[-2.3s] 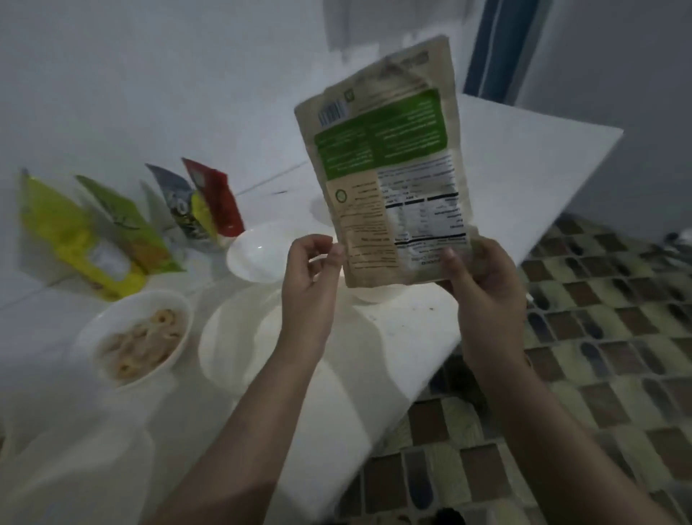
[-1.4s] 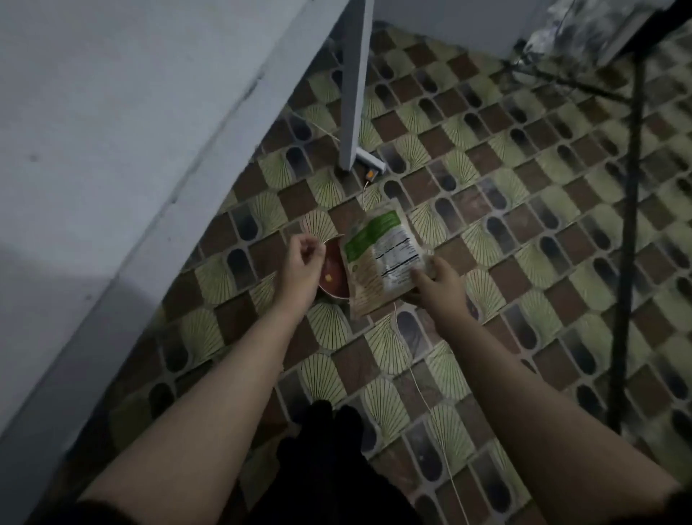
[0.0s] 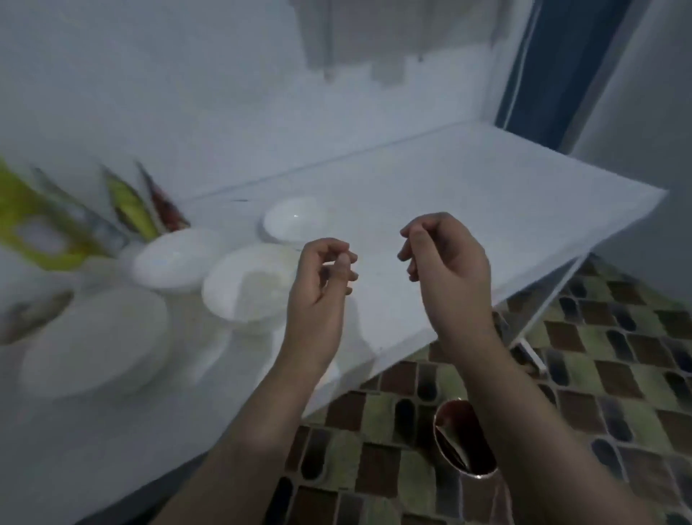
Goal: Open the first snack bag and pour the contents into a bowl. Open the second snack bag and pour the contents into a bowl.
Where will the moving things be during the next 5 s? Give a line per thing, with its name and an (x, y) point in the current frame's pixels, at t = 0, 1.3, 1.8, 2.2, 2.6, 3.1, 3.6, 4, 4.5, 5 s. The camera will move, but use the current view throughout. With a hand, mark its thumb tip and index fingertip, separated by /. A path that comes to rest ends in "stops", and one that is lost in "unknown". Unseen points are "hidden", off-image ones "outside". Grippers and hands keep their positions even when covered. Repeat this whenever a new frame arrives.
yellow Nabati snack bag: (35, 225) (33, 225) (44, 225) (37, 229) (1, 198) (158, 180) (360, 174) (400, 232) (367, 237) (367, 240)
left hand: (344, 255)/(352, 249) outside outside/(12, 238) outside outside (82, 197)/(95, 189) (302, 147)/(319, 151) (358, 180)/(383, 184) (353, 159)/(364, 180) (354, 168)/(359, 188)
right hand: (418, 230)/(402, 238) outside outside outside outside (122, 110)/(109, 121) (403, 99)/(382, 106) (444, 163)/(432, 179) (365, 154)/(359, 160) (365, 152)/(352, 161)

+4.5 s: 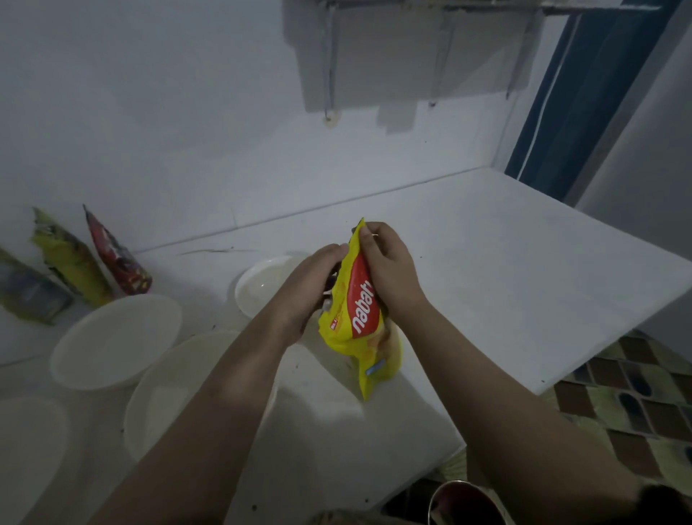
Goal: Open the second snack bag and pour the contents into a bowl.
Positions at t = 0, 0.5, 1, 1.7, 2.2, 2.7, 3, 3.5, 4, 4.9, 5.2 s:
yellow Nabati snack bag: (362, 314) (362, 315) (362, 322) (369, 319) (374, 317) (370, 323) (371, 323) (385, 312) (372, 295) (112, 269) outside
left hand: (346, 241)/(360, 262) (348, 251)/(353, 274) (357, 266)/(362, 286) (365, 300)/(361, 319) (369, 287)/(372, 307) (370, 294)/(369, 313) (370, 300)/(363, 319) (339, 278)/(331, 295) (317, 289)/(331, 305) (10, 246)/(46, 251) outside
right hand: (364, 229)/(355, 234) (363, 227)/(347, 235) (373, 238)/(360, 252) (381, 255)/(369, 258) (383, 271)/(368, 272) (379, 282)/(365, 281) (383, 280)/(375, 294) (418, 263)/(413, 277) (423, 236)/(410, 253) (182, 202)/(180, 219) (66, 215)/(62, 230)

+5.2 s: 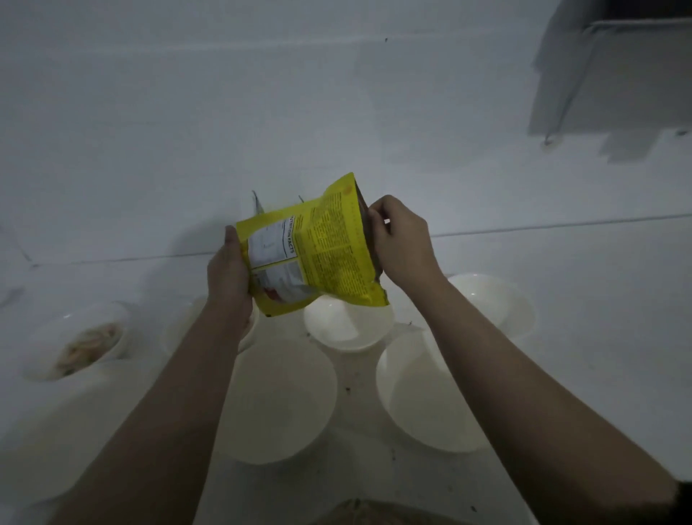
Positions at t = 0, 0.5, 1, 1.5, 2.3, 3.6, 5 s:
yellow Nabati snack bag: (310, 251) (278, 261) (288, 266) (290, 267) (288, 258) (278, 254) (284, 254)
left hand: (233, 225)/(257, 239) (212, 233)/(219, 256) (229, 227)/(228, 252) (229, 227)/(228, 253) (227, 215)/(222, 239) (215, 215)/(212, 241) (206, 222)/(215, 246)
right hand: (375, 212)/(368, 223) (334, 203)/(332, 211) (357, 237)/(353, 240) (360, 248)/(355, 247) (355, 245)/(351, 247) (345, 232)/(343, 237) (354, 211)/(348, 213)

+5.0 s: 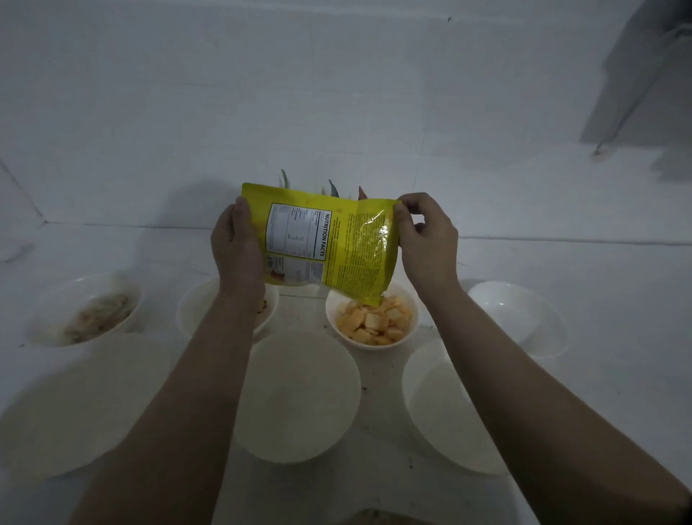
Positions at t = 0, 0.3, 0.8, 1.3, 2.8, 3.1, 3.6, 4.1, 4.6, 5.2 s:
yellow Nabati snack bag: (321, 242) (393, 255) (488, 257) (514, 268) (512, 263) (515, 257) (507, 253) (515, 262) (539, 261) (578, 248)
left hand: (241, 199)/(248, 227) (309, 212)/(321, 238) (412, 215)/(429, 233) (459, 217)/(467, 245) (466, 202)/(467, 233) (466, 199)/(467, 231) (450, 193)/(455, 225) (460, 202)/(465, 236) (504, 233)/(469, 236) (582, 245)/(540, 232)
right hand: (401, 205)/(394, 207) (475, 218)/(468, 218) (567, 229)/(557, 228) (576, 251)/(569, 253) (572, 253)/(570, 261) (578, 248)/(574, 255) (581, 245)/(577, 252) (557, 237)/(541, 230) (582, 243)/(570, 248) (663, 242)/(643, 227)

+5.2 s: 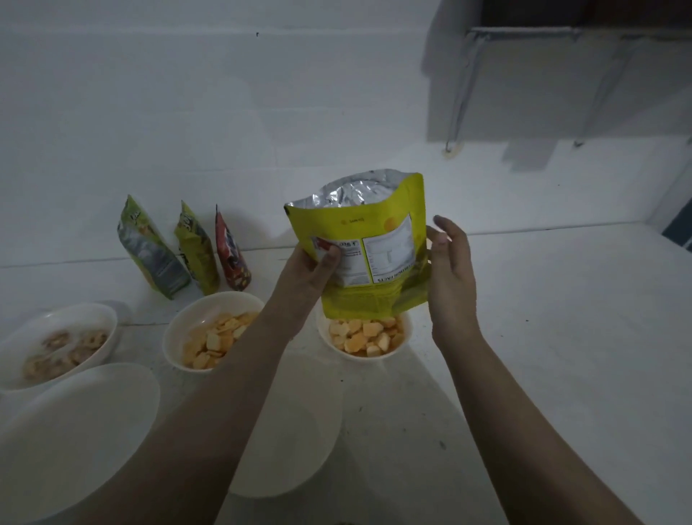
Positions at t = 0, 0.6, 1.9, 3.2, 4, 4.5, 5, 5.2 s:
yellow Nabati snack bag: (364, 247) (361, 266) (359, 264) (518, 470) outside outside outside outside
left hand: (345, 245)/(344, 234) (336, 245)/(336, 226) (321, 277)/(325, 260) (415, 416)/(418, 395) outside outside outside outside
right hand: (436, 234)/(425, 220) (407, 242)/(404, 242) (397, 216)/(388, 226) outside outside outside outside outside

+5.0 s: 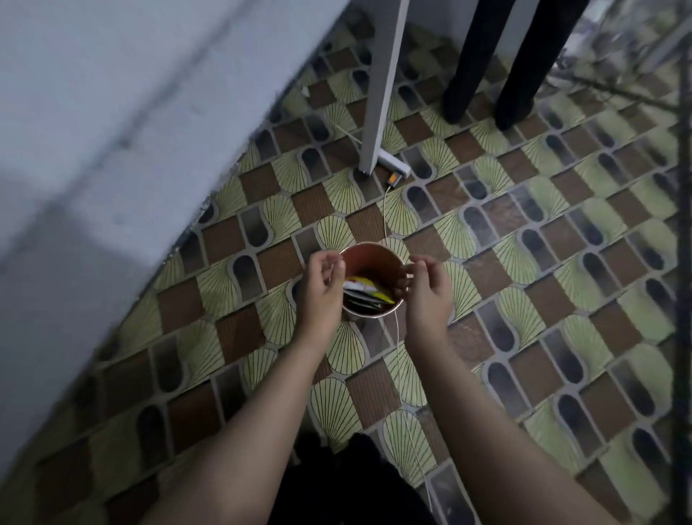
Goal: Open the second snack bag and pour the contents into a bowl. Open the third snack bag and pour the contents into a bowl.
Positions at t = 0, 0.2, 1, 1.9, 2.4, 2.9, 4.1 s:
left hand: (341, 261)/(343, 255) (348, 206)/(356, 198) unknown
right hand: (419, 265)/(407, 261) (469, 192)/(445, 192) unknown

